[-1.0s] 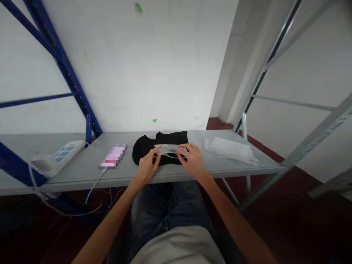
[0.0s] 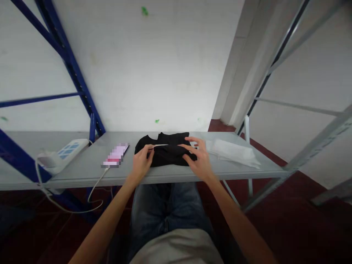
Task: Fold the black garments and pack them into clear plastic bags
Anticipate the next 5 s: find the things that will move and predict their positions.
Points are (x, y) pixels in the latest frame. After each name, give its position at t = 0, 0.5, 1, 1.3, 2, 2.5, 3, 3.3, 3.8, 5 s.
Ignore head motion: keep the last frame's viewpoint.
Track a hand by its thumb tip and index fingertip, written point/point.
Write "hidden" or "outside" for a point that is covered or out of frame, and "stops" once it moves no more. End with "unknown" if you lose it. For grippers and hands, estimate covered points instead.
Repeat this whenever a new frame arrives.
clear plastic bag with label: (169, 146) (162, 134) (170, 147) (174, 148) (174, 146) (187, 144) (185, 146) (183, 145) (188, 146) (231, 151)
black garment: (166, 150) (166, 150) (166, 150) (166, 150) (166, 150) (166, 150) (166, 150) (166, 150) (166, 150) (174, 149)
left hand: (154, 150)/(154, 147) (134, 140)/(132, 143) (158, 149)/(154, 151) (169, 159)/(168, 148) (171, 159)/(174, 158) (160, 152)/(161, 153) (173, 165)/(174, 159) (173, 165)/(178, 158) (171, 165)/(177, 156) (167, 146)/(167, 147)
right hand: (185, 152)/(179, 146) (193, 144)/(187, 136) (189, 152)/(185, 147) (185, 154)/(180, 150) (182, 155)/(176, 154) (209, 141)/(203, 140) (197, 155)/(191, 150) (187, 158)/(183, 152) (181, 153)/(178, 152) (197, 152)/(197, 148)

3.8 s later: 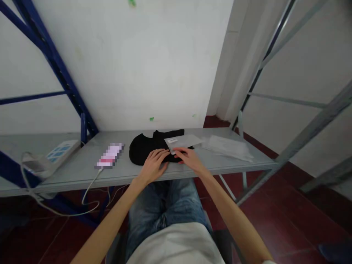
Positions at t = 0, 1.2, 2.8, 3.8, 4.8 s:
clear plastic bag with label: (183, 142) (224, 145) stops
left hand: (167, 162)/(172, 152) (162, 143)/(162, 144) (138, 142)/(128, 132) (140, 159)/(141, 153) (138, 144)/(139, 144)
right hand: (176, 150)/(173, 148) (192, 147)/(191, 144) (185, 140)/(187, 137) (194, 157)/(189, 155) (189, 146)/(186, 144)

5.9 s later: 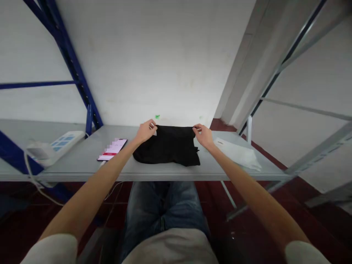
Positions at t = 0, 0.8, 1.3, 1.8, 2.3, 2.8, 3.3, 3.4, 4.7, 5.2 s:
left hand: (156, 129)/(157, 128) (158, 130)/(158, 127) (142, 147)/(148, 140) (133, 150)/(145, 141) (160, 141)/(160, 133) (162, 154)/(160, 140) (163, 153)/(158, 139) (162, 151)/(158, 139) (166, 139)/(166, 135) (167, 141)/(167, 134)
right hand: (193, 129)/(192, 129) (188, 128)/(187, 125) (178, 145)/(178, 141) (171, 155)/(178, 145) (170, 146)/(176, 139) (171, 155)/(182, 146) (172, 152)/(181, 143) (172, 154)/(181, 144) (176, 140)/(178, 132) (177, 139)/(181, 128)

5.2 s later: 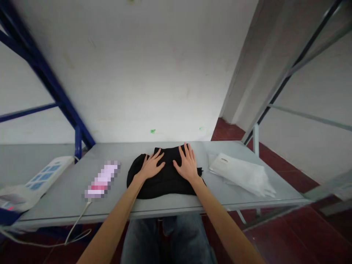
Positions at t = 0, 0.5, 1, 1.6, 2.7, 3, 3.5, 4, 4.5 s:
left hand: (164, 163)/(165, 153) (164, 162)/(163, 151) (156, 149)/(156, 141) (152, 165)/(158, 160) (139, 194)/(143, 184) (135, 188)/(137, 187) (137, 161)/(136, 162) (140, 165)/(131, 169) (138, 157)/(133, 161)
right hand: (175, 160)/(179, 147) (174, 163)/(181, 152) (187, 150)/(187, 141) (198, 166)/(189, 162) (204, 188)/(198, 184) (206, 182)/(200, 182) (200, 159)/(197, 161) (175, 159)/(171, 154) (143, 179)/(152, 161)

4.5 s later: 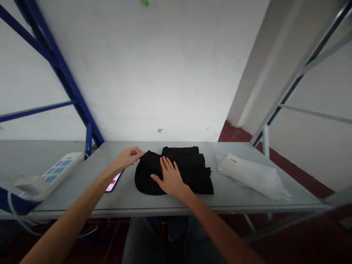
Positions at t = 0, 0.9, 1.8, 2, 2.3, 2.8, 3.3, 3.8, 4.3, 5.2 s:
clear plastic bag with label: (247, 172) (247, 172) (247, 172) (247, 172) (247, 172) (247, 172) (247, 172) (247, 172) (247, 172) (192, 168)
black garment: (178, 167) (177, 169) (187, 164) (185, 165) (184, 165) (179, 166) (188, 161) (189, 162) (182, 167) (182, 167)
left hand: (147, 153)/(142, 157) (147, 164)/(139, 164) (188, 167)/(190, 164) (178, 156)/(177, 153) (147, 169)/(142, 167) (175, 173)/(158, 160) (179, 170)/(183, 162) (177, 170)/(184, 168) (180, 173)/(185, 163) (173, 179)/(177, 178)
right hand: (151, 175)/(160, 158) (148, 174)/(156, 158) (194, 166)/(195, 150) (190, 161)/(191, 147) (158, 164)/(165, 149) (168, 156)/(171, 149) (192, 156)/(192, 148) (184, 161)/(184, 153) (220, 167)/(219, 157) (184, 183)/(175, 176)

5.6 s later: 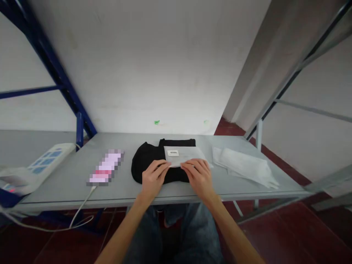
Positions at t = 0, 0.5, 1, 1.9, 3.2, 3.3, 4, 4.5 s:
clear plastic bag with label: (185, 156) (180, 155) (180, 154) (173, 145) (166, 144) (165, 144) (174, 144) (176, 148)
black garment: (168, 155) (168, 155) (168, 155) (168, 155) (185, 152) (185, 152) (185, 152) hidden
left hand: (167, 167)/(171, 165) (165, 164)/(161, 155) (174, 171)/(175, 171) (170, 155)/(170, 157) (161, 154)/(164, 149) (161, 154)/(165, 148) (171, 160)/(178, 149) (163, 162)/(170, 149)
right hand: (184, 166)/(180, 165) (206, 159)/(202, 156) (205, 161)/(200, 157) (175, 156)/(175, 150) (182, 154)/(189, 154) (181, 154)/(188, 152) (184, 149)/(186, 146) unknown

